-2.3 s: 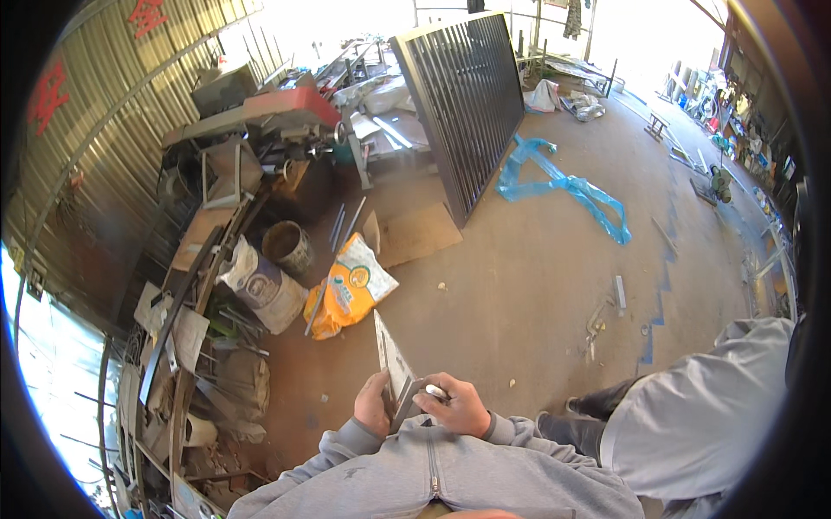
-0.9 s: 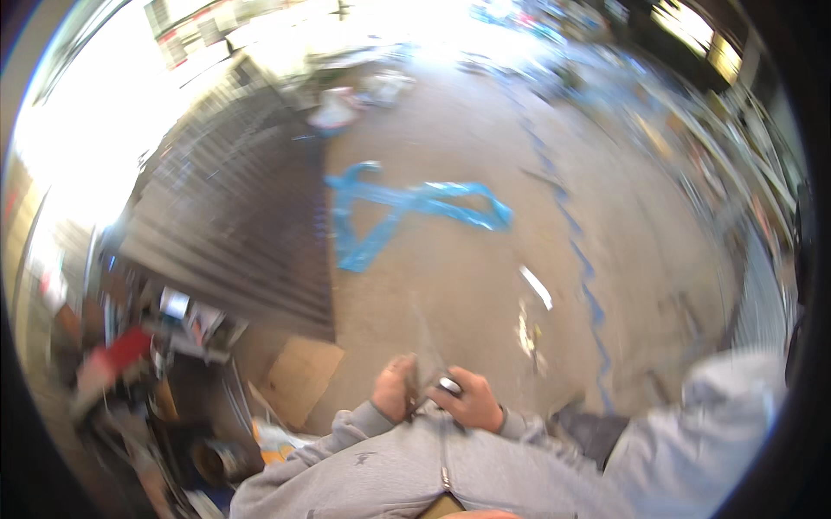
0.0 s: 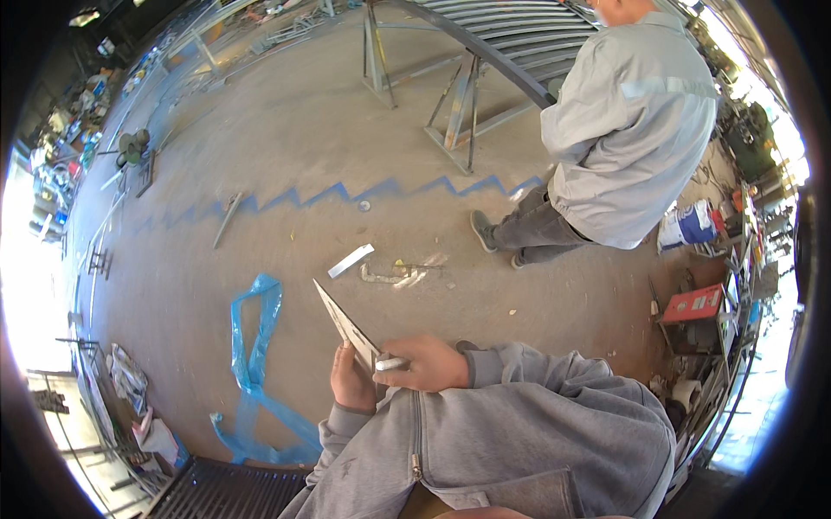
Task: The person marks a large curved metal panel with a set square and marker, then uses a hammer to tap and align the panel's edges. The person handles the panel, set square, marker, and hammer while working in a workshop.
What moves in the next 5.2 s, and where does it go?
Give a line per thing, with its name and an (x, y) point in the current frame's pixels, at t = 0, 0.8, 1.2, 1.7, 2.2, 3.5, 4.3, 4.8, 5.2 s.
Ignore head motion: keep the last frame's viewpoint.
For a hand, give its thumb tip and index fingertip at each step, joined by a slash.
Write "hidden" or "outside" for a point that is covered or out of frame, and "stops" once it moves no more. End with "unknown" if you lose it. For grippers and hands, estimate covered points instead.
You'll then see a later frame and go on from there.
triangular metal set square: (355, 336) (411, 343) (448, 366) (474, 385) (400, 347) (451, 167) (457, 73) (471, 62) (493, 59)
white marker pen: (390, 365) (436, 390) (482, 418) (502, 426) (442, 387) (477, 199) (462, 83) (475, 70) (502, 70)
left hand: (348, 347)/(360, 338) (394, 346)/(410, 350) (419, 364)/(434, 365) (452, 381)/(465, 379) (385, 342)/(399, 343) (433, 168)/(432, 181) (445, 77)/(444, 83) (461, 65)/(460, 71) (485, 60)/(483, 64)
right hand: (382, 379)/(388, 362) (423, 404)/(426, 385) (470, 430)/(472, 412) (486, 437)/(489, 417) (421, 397)/(427, 379) (459, 192)/(468, 192) (450, 75)/(458, 84) (464, 62)/(473, 70) (490, 62)/(498, 69)

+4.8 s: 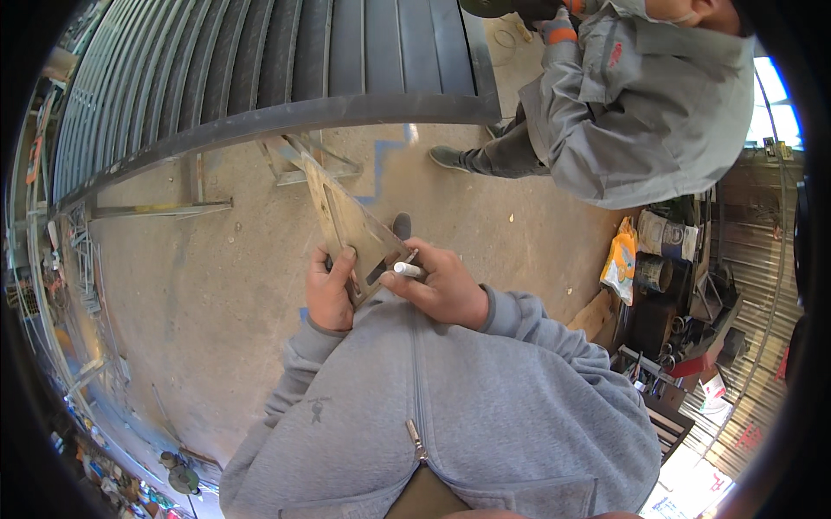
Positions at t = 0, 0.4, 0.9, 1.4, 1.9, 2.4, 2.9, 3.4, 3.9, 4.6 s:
triangular metal set square: (353, 228) (357, 172) (351, 112) (374, 97) (402, 112) (413, 104) (411, 104) (370, 102) (388, 96) (417, 97)
white marker pen: (408, 270) (423, 208) (392, 152) (411, 135) (442, 150) (442, 145) (439, 143) (403, 138) (416, 137) (430, 131)
left hand: (348, 247)/(342, 238) (353, 187)/(346, 184) (344, 126)/(338, 126) (363, 110)/(354, 106) (396, 127)/(377, 113) (403, 123)/(384, 89) (397, 142)/(384, 88) (354, 147)/(344, 91) (371, 143)/(363, 84) (390, 129)/(390, 80)
right hand: (386, 282)/(393, 259) (398, 220)/(403, 200) (368, 153)/(380, 143) (386, 129)/(398, 130) (426, 144)/(429, 153) (427, 134)/(420, 153) (423, 132)/(419, 149) (392, 128)/(388, 145) (405, 123)/(398, 139) (428, 119)/(412, 136)

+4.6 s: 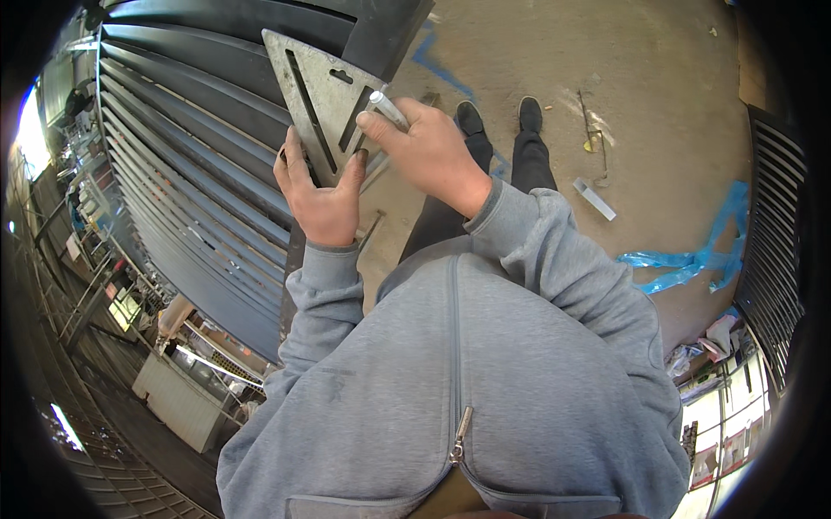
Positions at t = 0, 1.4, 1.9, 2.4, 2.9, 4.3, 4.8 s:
triangular metal set square: (328, 103) (326, 94) (331, 91) (330, 92) (325, 91) (450, 227) (548, 311)
white marker pen: (388, 110) (475, 53) (406, 18) (393, 23) (418, 28) (594, 165) (582, 316)
left hand: (361, 155)/(292, 131) (359, 144)/(294, 130) (361, 142)/(296, 129) (363, 145)/(297, 128) (361, 144)/(296, 128) (445, 277)/(427, 277) (529, 317)/(524, 307)
right hand: (363, 120)/(386, 133) (449, 34)/(432, 53) (372, 26)/(381, 24) (358, 30)/(369, 29) (392, 34)/(398, 39) (568, 172)/(562, 163) (559, 321)/(562, 306)

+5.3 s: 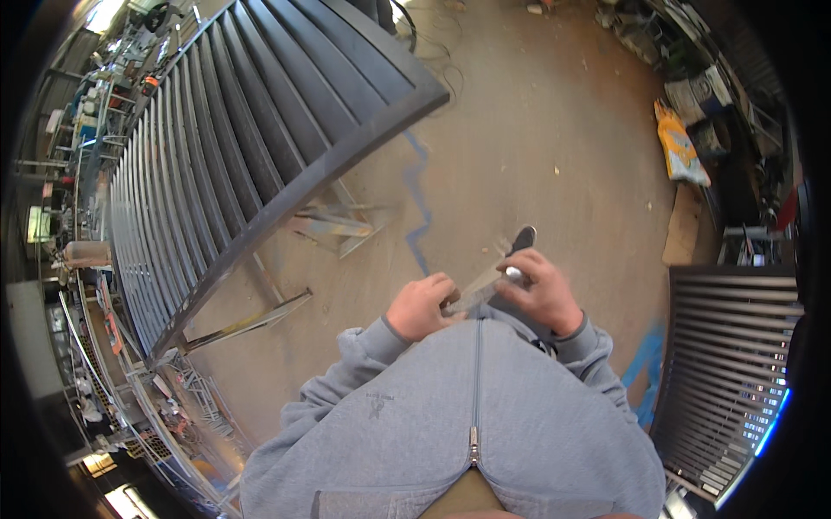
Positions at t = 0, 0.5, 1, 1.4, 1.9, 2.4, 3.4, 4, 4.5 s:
triangular metal set square: (478, 291) (608, 165) (642, 53) outside outside outside outside stops
white marker pen: (515, 275) (625, 166) (694, 46) outside outside outside outside hidden hidden
left hand: (464, 317)/(453, 301) (599, 179)/(591, 164) (630, 61)/(629, 43) outside outside outside outside outside/(579, 4) (579, 5)/(579, 13)
right hand: (503, 286)/(505, 265) (614, 172)/(615, 157) (694, 38)/(685, 41) outside outside outside outside outside outside

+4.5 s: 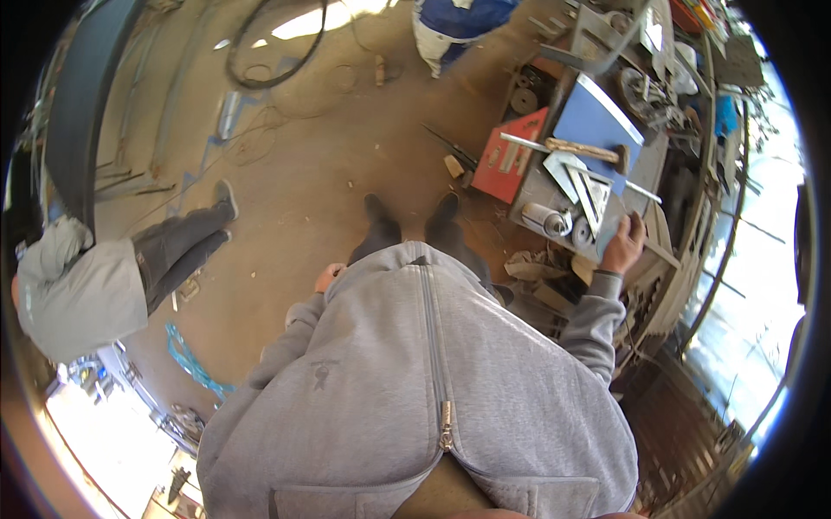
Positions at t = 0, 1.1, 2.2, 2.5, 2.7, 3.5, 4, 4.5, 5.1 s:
wooden-handled hammer: (591, 152) (591, 152) hidden hidden hidden (600, 153) (587, 164) (601, 113) outside
left hand: (345, 267)/(343, 266) (343, 255)/(343, 257) (374, 257)/(374, 258) (375, 257)/(374, 258) (371, 253)/(370, 255) (335, 245)/(332, 244) (335, 249)/(330, 248) (333, 217)/(331, 214) (286, 158)/(287, 158)
right hand: (622, 217)/(627, 211) (461, 156)/(460, 157) (538, 98)/(542, 109) (487, 108)/(492, 119) (455, 145)/(465, 151) (581, 127)/(589, 136) (580, 150)/(585, 168) (597, 104)/(601, 111) outside

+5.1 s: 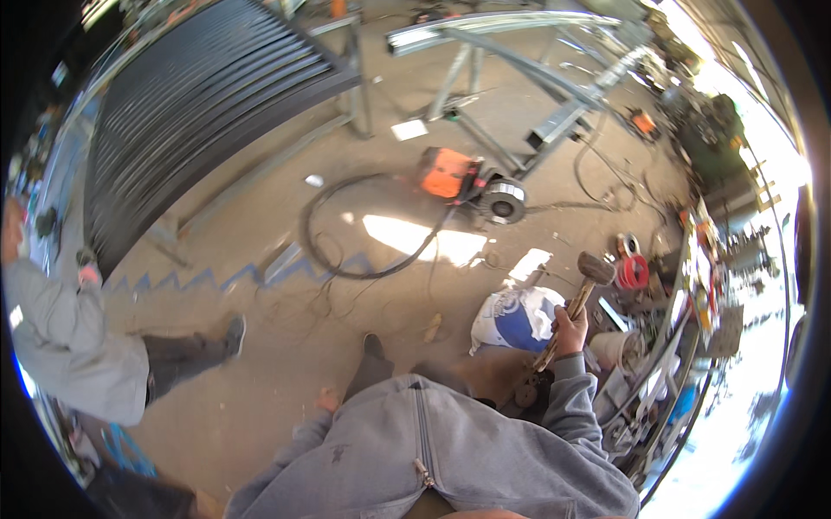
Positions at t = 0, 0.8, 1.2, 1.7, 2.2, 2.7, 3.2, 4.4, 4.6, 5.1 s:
wooden-handled hammer: (574, 309) (397, 75) (362, 47) (338, 42) (335, 37) (336, 39) (333, 50) (302, 63) (264, 63) (125, 181)
left hand: (337, 392)/(336, 389) (313, 216)/(310, 216) (273, 130)/(277, 136) (272, 123)/(273, 123) (274, 122)/(275, 120) (274, 120)/(275, 119) (274, 121)/(275, 120) (259, 137)/(264, 138) (232, 157)/(237, 154) (151, 218)/(157, 211)
right hand: (560, 308)/(568, 305) (404, 106)/(404, 107) (370, 69)/(370, 70) (362, 64)/(362, 60) (363, 61)/(363, 56) (365, 61)/(366, 56) (365, 69)/(361, 63) (326, 80)/(317, 80) (288, 79)/(280, 80) (144, 179)/(144, 178)

